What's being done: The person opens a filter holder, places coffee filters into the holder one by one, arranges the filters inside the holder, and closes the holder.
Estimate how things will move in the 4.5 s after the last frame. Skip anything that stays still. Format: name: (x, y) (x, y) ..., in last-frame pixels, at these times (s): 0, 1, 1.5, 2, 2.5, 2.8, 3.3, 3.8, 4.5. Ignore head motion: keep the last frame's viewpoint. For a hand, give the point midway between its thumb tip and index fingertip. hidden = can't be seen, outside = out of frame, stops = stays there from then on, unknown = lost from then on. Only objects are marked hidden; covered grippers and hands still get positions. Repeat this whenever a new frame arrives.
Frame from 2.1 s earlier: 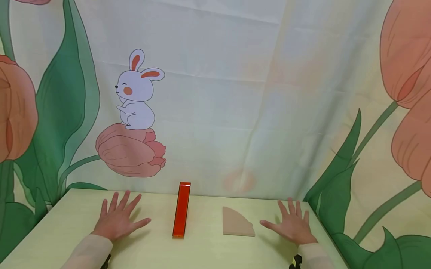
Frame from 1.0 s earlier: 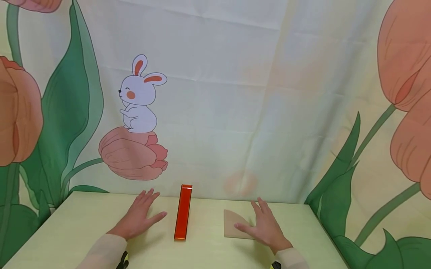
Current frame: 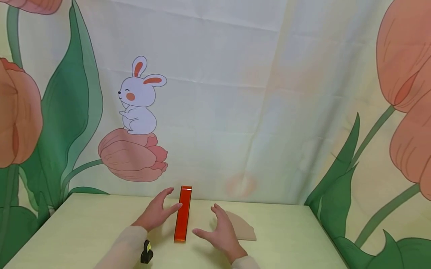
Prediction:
orange filter holder with hinged lid: (183, 214) (183, 214) (183, 214) (183, 214) (182, 214) (183, 217) (186, 220) (190, 227) (193, 239)
left hand: (178, 189) (186, 187) (189, 188) (189, 189) (187, 189) (186, 190) (184, 195) (184, 206) (185, 223)
right hand: (200, 208) (182, 206) (180, 206) (179, 207) (179, 209) (179, 211) (185, 214) (190, 219) (195, 230)

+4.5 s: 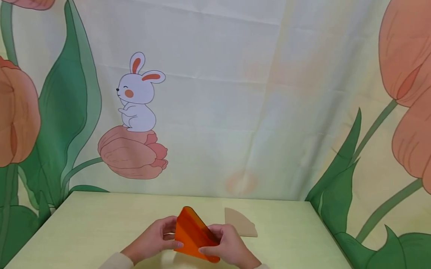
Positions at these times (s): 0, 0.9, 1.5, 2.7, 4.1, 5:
orange filter holder with hinged lid: (194, 236) (193, 244) (190, 248) (189, 250) stops
left hand: (186, 221) (186, 231) (185, 234) (184, 235) stops
right hand: (196, 227) (196, 233) (194, 238) (192, 239) (174, 223) (206, 215)

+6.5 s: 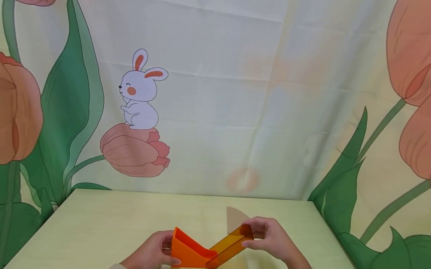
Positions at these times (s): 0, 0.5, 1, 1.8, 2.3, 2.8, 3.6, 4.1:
right hand: (234, 223) (236, 225) (236, 225) (236, 221) (237, 201) (236, 207) stops

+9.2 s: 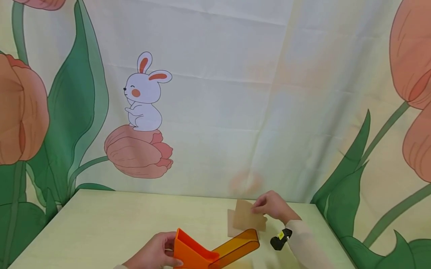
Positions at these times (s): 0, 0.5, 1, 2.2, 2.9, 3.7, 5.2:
brown paper coffee filter: (248, 217) (245, 213) (239, 212) (218, 223) (209, 229) (201, 240) (195, 246)
right hand: (243, 202) (241, 199) (237, 200) (218, 208) (210, 214) (202, 224) (195, 236)

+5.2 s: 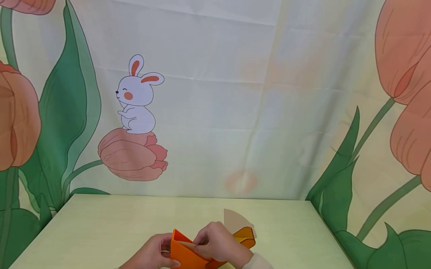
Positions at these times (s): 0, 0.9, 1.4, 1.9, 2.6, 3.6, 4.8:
right hand: (191, 237) (191, 234) (191, 234) (192, 234) (213, 205) (231, 205) (231, 212)

